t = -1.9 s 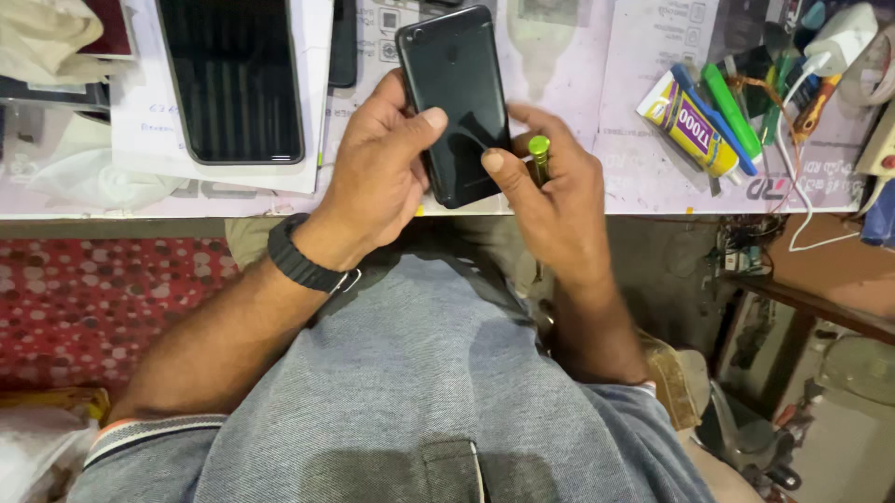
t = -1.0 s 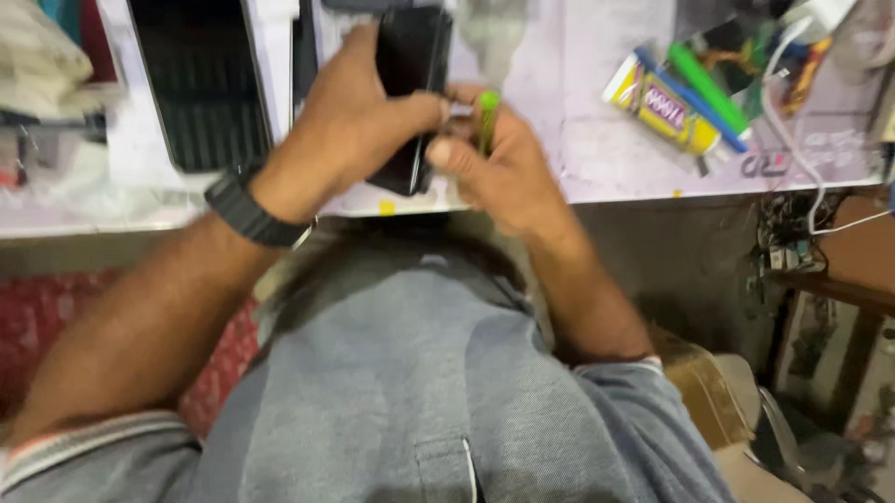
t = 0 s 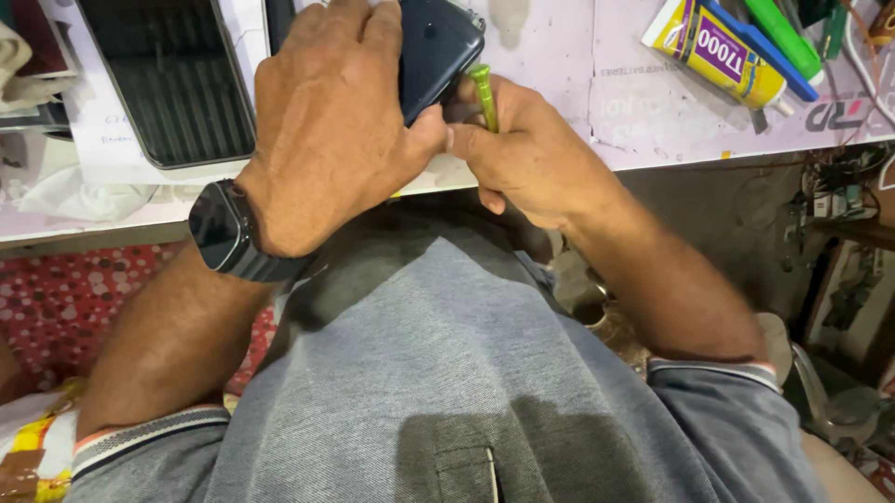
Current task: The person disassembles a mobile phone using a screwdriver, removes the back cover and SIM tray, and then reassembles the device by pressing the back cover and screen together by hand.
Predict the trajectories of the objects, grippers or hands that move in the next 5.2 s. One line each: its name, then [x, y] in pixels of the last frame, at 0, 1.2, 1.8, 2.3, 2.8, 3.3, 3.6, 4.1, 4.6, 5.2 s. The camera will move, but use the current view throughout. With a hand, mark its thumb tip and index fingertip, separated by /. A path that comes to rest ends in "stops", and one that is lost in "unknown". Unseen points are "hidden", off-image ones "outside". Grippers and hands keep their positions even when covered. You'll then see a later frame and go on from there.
black smartphone: [420, 67] [410, 100] [388, 101] [385, 103] [385, 106] [378, 106] stops
dark phone back cover: [422, 53] [401, 59] [374, 53] [371, 43] [372, 45] [361, 41] [352, 39] [352, 32] [353, 37] [361, 39]
lime green screwdriver: [485, 98] [503, 33] [507, 97] [476, 50] [465, 39] [459, 51] [451, 54] [534, 43] [515, 8] outside
left hand: [431, 113]/[391, 0] [375, 126]/[368, 55] [319, 116]/[333, 72] [316, 91]/[327, 68] [320, 94]/[330, 66] [304, 79]/[320, 38] [334, 82]/[345, 76] [322, 73]/[343, 74] [328, 88]/[342, 85] [332, 85]/[351, 71]
right hand: [446, 132]/[429, 118] [486, 28]/[465, 5] [474, 95]/[474, 66] [430, 65]/[436, 29] [406, 53]/[418, 38] [408, 58]/[415, 47] [404, 57]/[408, 48] [513, 20]/[478, 32] [494, 14]/outside [503, 1]/outside

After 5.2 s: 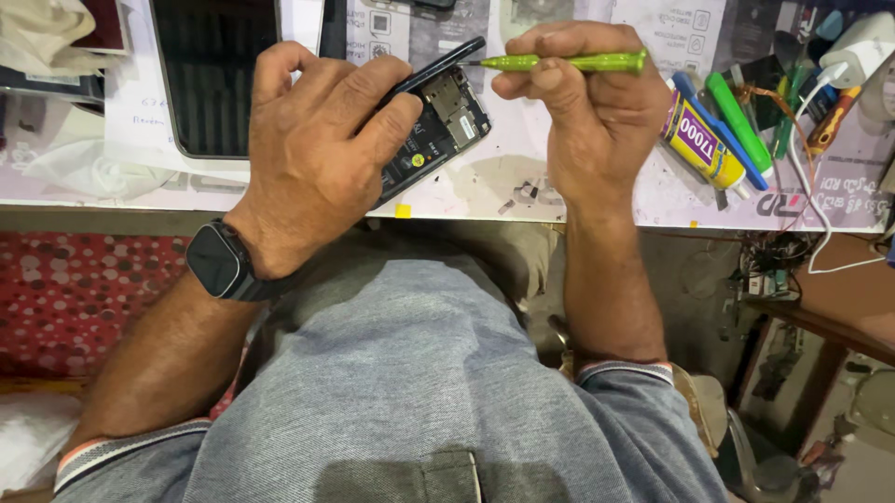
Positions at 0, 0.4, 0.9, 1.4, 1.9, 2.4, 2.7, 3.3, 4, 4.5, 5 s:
black smartphone: [422, 137] [424, 139] [427, 136] [414, 142] [416, 140] [419, 147] [421, 127] [432, 122] [450, 118] [460, 114] [487, 135]
dark phone back cover: [420, 75] [420, 81] [424, 81] [417, 90] [416, 83] [418, 97] [417, 118] [432, 117] [450, 118] [460, 114] [487, 135]
lime green screwdriver: [559, 63] [548, 56] [549, 59] [552, 70] [543, 82] [646, 83] [630, 86] [571, 78] [624, 64] stops
left hand: [386, 110]/[406, 101] [392, 123]/[403, 110] [388, 136]/[401, 119] [373, 129]/[385, 119] [359, 109]/[380, 103] [372, 133]/[389, 127] [407, 174]/[407, 167] [429, 172]/[410, 46] [450, 162]/[419, 51] [457, 169]/[429, 46] [420, 79]/[468, 46]
right hand: [547, 64]/[551, 41] [531, 60]/[532, 40] [530, 66]/[527, 47] [529, 82]/[526, 63] [543, 88]/[538, 66] [660, 78]/[616, 75] [645, 67]/[605, 75] [548, 108]/[570, 77] [468, 139]/[499, 76] [470, 126]/[515, 92] [540, 90]/[529, 32]

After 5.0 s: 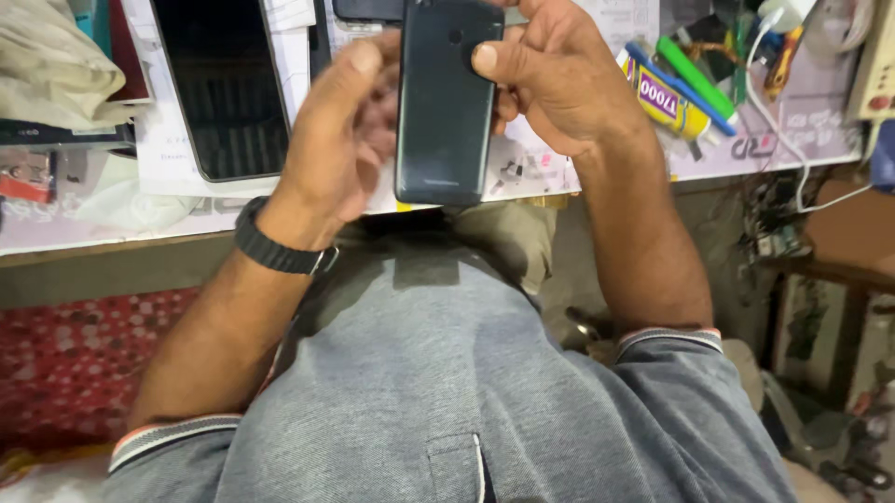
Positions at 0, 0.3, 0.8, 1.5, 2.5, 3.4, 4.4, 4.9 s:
black smartphone: [447, 101] [419, 106] [386, 87] [400, 92] [405, 82] [409, 78] [397, 83] [407, 105]
dark phone back cover: [447, 101] [419, 106] [397, 79] [411, 82] [413, 73] [412, 74] [397, 83] [405, 110]
left hand: [377, 51]/[420, 29] [323, 49]/[436, 53] [301, 83]/[400, 55] [310, 84]/[391, 22] [321, 92]/[392, 19] [345, 99]/[392, 29] [400, 111]/[399, 31] [391, 111]/[388, 70]
right hand: [484, 52]/[470, 8] [440, 77]/[466, 6] [416, 164]/[428, 90] [439, 159]/[453, 81] [435, 162]/[454, 81] [422, 166]/[445, 83] [413, 173]/[461, 81] [448, 166]/[469, 145]

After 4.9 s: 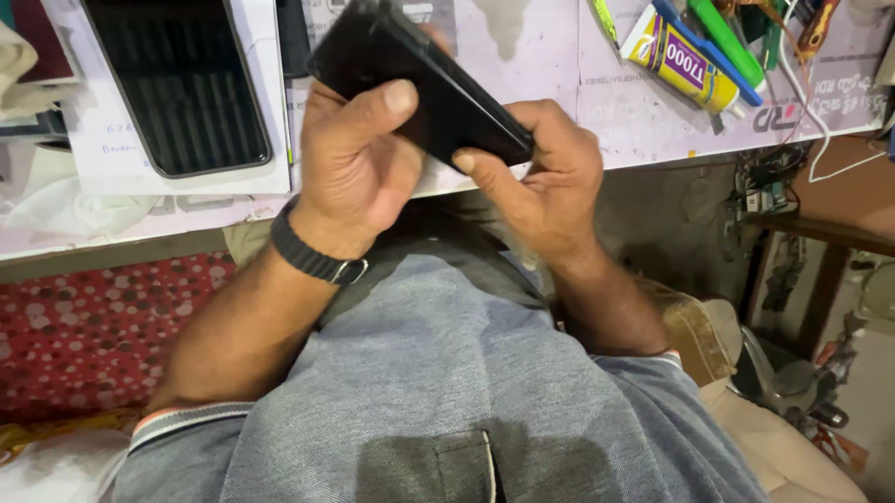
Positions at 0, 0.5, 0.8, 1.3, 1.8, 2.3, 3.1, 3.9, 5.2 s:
black smartphone: [422, 87] [440, 120] [428, 125] [425, 123] [427, 125] [449, 113] [497, 116] [474, 97] [528, 86]
dark phone back cover: [420, 92] [449, 135] [446, 145] [444, 147] [445, 148] [450, 141] [477, 108] hidden hidden
left hand: [407, 97]/[402, 45] [387, 140]/[380, 115] [393, 148]/[379, 124] [401, 155]/[380, 129] [400, 153]/[381, 130] [399, 141]/[384, 129] [414, 56]/[410, 63] [431, 93]/[435, 78] [447, 57]/[432, 47]
right hand: [465, 155]/[489, 132] [489, 129]/[510, 108] [494, 131]/[507, 111] [490, 136]/[505, 113] [489, 140]/[505, 115] [504, 127]/[515, 106] [507, 118]/[518, 86] [517, 104]/[527, 77] [532, 93]/[551, 62]

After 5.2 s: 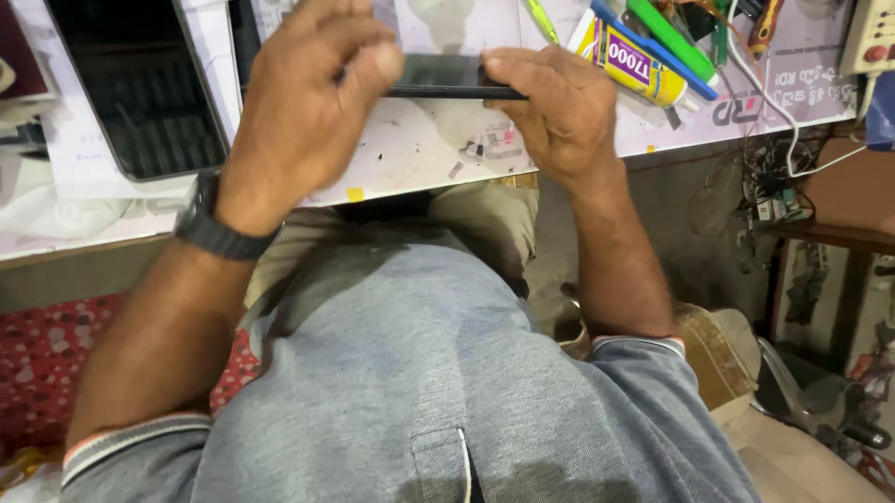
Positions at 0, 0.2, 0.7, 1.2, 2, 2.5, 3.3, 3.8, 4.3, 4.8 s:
black smartphone: [436, 77] [447, 80] [456, 76] [424, 88] [368, 81] [352, 102] [372, 96] stops
matte black phone with fingerprint hole: [243, 35] [243, 35] [243, 35] [243, 35] [243, 35] [243, 35] [224, 53] [242, 48] [255, 54] [231, 45]
left hand: [394, 64]/[382, 57] [414, 101]/[400, 79] [415, 97]/[403, 76] [380, 97]/[376, 82] [360, 96]/[368, 81] [321, 186]/[300, 189] [269, 134]/[159, 48] [250, 136]/[165, 71] [243, 144]/[169, 81] [247, 146]/[169, 79]
right hand: [487, 94]/[497, 64] [490, 94]/[503, 64] [496, 96]/[504, 67] [503, 92]/[507, 68] [460, 136]/[469, 94] [448, 123]/[452, 81] [280, 37]/[276, 15] [343, 63]/[335, 25] [356, 81]/[348, 38] [287, 67]/[262, 12]

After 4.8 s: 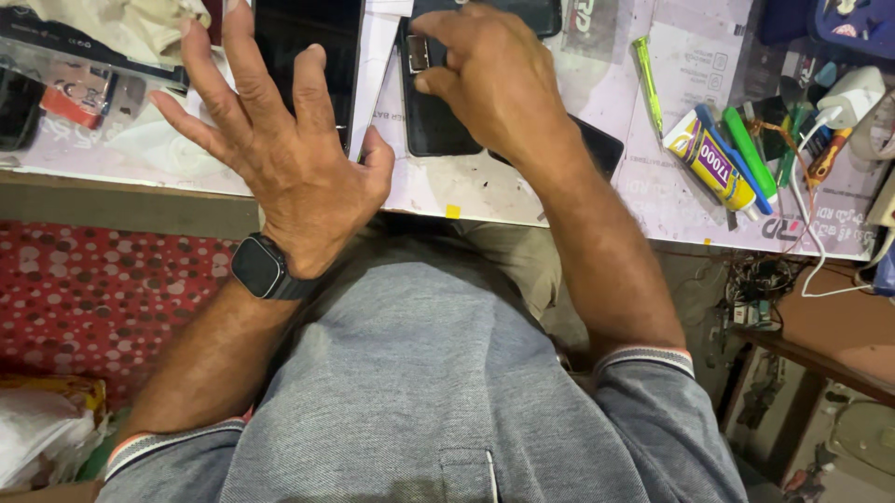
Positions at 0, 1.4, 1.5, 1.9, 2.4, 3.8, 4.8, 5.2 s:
black smartphone: [587, 145] [587, 145] [578, 148] [571, 142] [627, 139] [592, 140] [590, 130] [586, 131]
small metal SIM tray: [418, 53] [524, 108] [523, 102] [537, 110] [565, 109] [541, 96] [530, 92] [533, 93]
left hand: [356, 137]/[320, 58] [512, 105]/[505, 121] [501, 99]/[498, 112] [512, 105]/[514, 95] [527, 105]/[524, 120] [502, 90]/[517, 98] [495, 91]/[508, 94] [511, 89]/[526, 72]
right hand: [423, 78]/[425, 25] [524, 138]/[549, 98] [534, 164]/[567, 99] [545, 182]/[580, 118] [613, 141]/[558, 86] [595, 141]/[545, 91] [564, 145]/[570, 73] [562, 152]/[580, 61]

